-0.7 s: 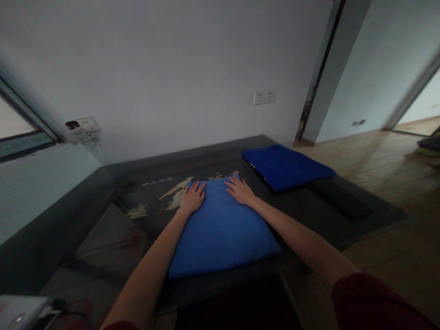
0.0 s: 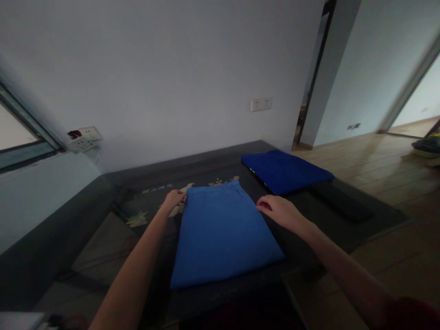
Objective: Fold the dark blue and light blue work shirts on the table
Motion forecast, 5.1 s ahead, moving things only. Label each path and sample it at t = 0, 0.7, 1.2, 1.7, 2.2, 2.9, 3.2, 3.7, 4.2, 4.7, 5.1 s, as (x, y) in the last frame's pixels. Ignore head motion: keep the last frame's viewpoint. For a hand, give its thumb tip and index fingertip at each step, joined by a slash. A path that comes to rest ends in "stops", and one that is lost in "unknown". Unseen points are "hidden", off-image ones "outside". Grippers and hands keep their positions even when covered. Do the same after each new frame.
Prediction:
folded light blue work shirt: (220, 229) (220, 228) (219, 227) (219, 225) (237, 195) (293, 153) (286, 167) stops
left hand: (188, 195)/(186, 196) (196, 190)/(194, 194) (195, 186)/(197, 187) (196, 189)/(198, 190) (214, 163)/(214, 160) (256, 134)/(256, 134) (255, 154)/(254, 153) (255, 155)/(252, 155) (264, 163)/(251, 156) (282, 176)/(274, 171) (277, 178)/(273, 173)
right hand: (257, 206)/(257, 208) (263, 245)/(273, 246) (260, 241)/(265, 242) (258, 233)/(257, 213) (270, 194)/(262, 178) (329, 142)/(318, 134) (322, 162)/(315, 158) (320, 166)/(317, 161) (322, 166)/(320, 165) (321, 169)/(319, 165) (322, 170)/(321, 166)

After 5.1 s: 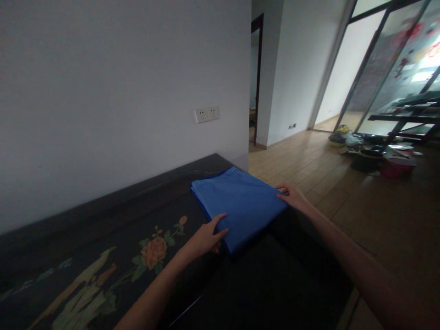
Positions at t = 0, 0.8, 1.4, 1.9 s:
left hand: (228, 230)/(224, 215) (256, 240)/(254, 219) (197, 188)/(194, 191) (202, 184)/(192, 181)
right hand: (277, 194)/(276, 189) (225, 182)/(226, 176) (280, 185)/(281, 189) (280, 194)/(282, 192)

